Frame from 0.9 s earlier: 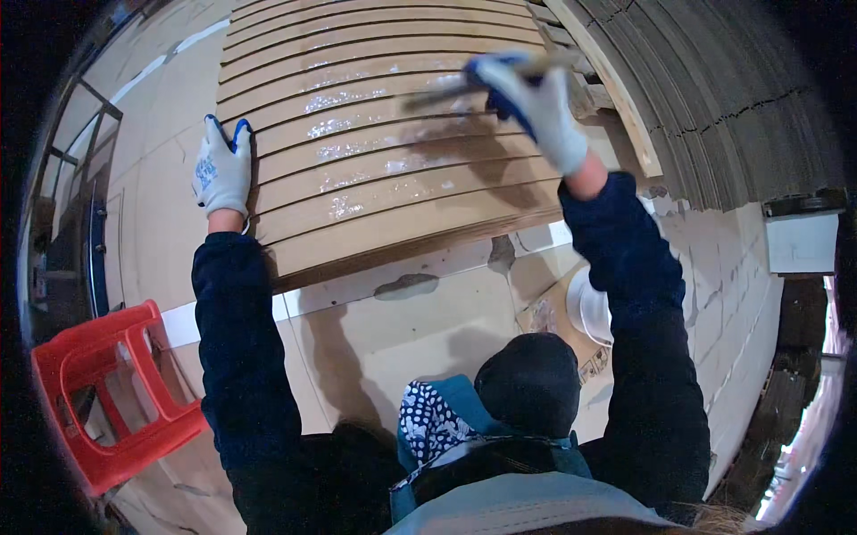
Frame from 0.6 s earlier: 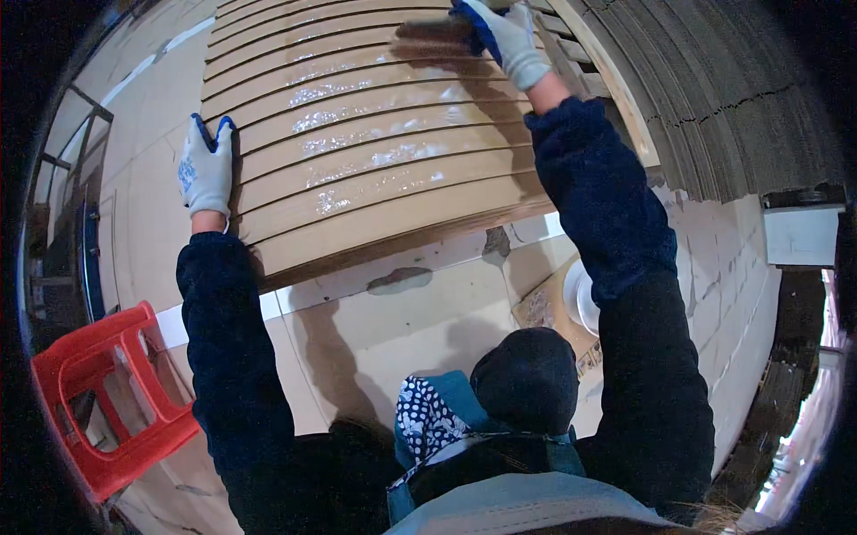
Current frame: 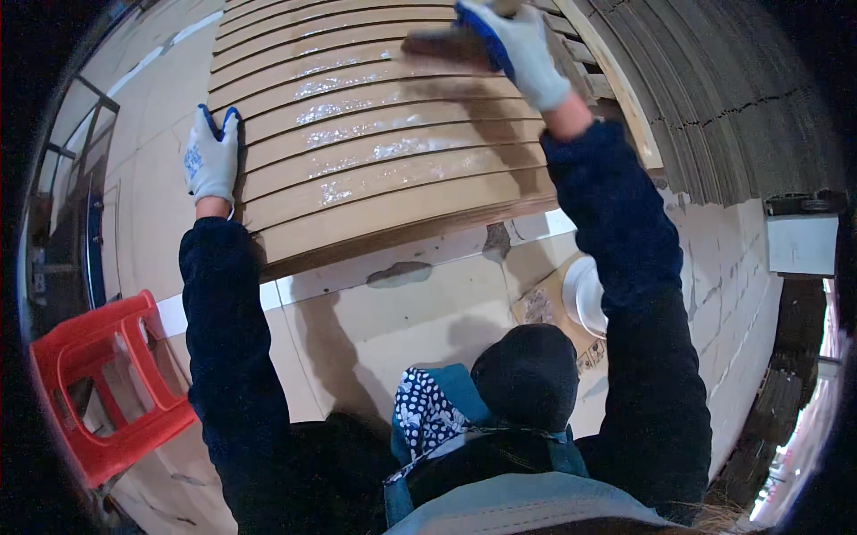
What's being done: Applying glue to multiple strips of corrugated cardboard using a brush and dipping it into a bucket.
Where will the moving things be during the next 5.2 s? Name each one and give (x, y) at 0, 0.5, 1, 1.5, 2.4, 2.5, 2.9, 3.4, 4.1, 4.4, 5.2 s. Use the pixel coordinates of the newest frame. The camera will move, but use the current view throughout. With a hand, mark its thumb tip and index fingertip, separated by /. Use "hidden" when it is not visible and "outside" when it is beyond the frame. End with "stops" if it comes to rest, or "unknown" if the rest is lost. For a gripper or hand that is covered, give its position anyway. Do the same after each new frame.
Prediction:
wide wooden glue brush: (462, 40) (406, 13) (337, 15) (349, 153) (327, 92) (337, 193) (447, 26) (429, 212) (432, 209) (467, 59) (507, 159)
left hand: (232, 112)/(203, 106) (234, 114)/(203, 110) (235, 113)/(204, 110) (233, 115)/(204, 114) (237, 105)/(204, 102) (232, 113)/(199, 109) (237, 106)/(212, 107) (225, 118)/(202, 124) (227, 117)/(198, 114) (232, 109)/(204, 106) (224, 117)/(196, 112)
right hand: (466, 9)/(469, 9) outside outside (322, 137)/(347, 121) (318, 91)/(333, 83) (336, 190)/(340, 176) (445, 5)/(437, 22) (433, 198)/(425, 195) (422, 177)/(418, 161) (474, 38)/(462, 32) (533, 166)/(521, 143)

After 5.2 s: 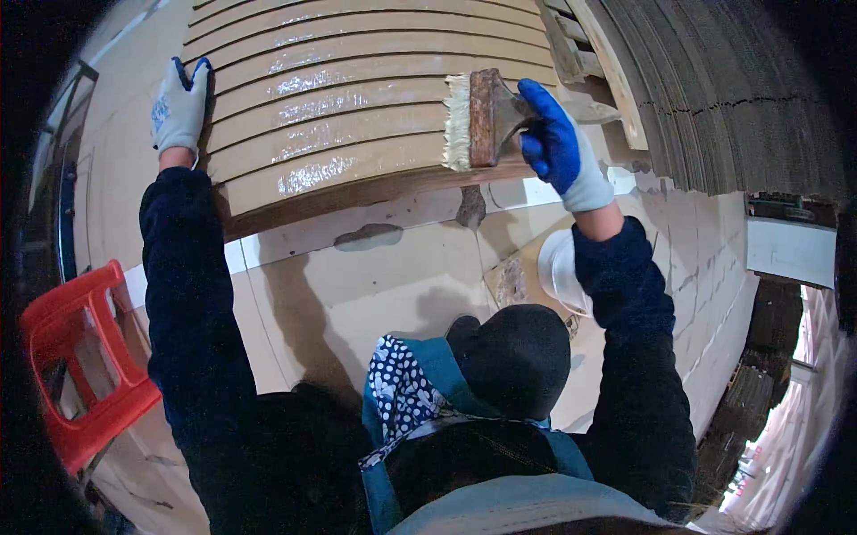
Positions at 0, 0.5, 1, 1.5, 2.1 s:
wide wooden glue brush: (502, 118) (500, 138) (497, 167) (438, 64) (372, 91)
left hand: (205, 63)/(177, 58) (215, 58)/(188, 57) (206, 70)/(179, 68) (212, 79)/(182, 66) (216, 71)/(185, 62)
right hand: (530, 127)/(518, 103) outside (502, 173)/(506, 158) (421, 102)/(424, 82) (388, 89)/(381, 79)

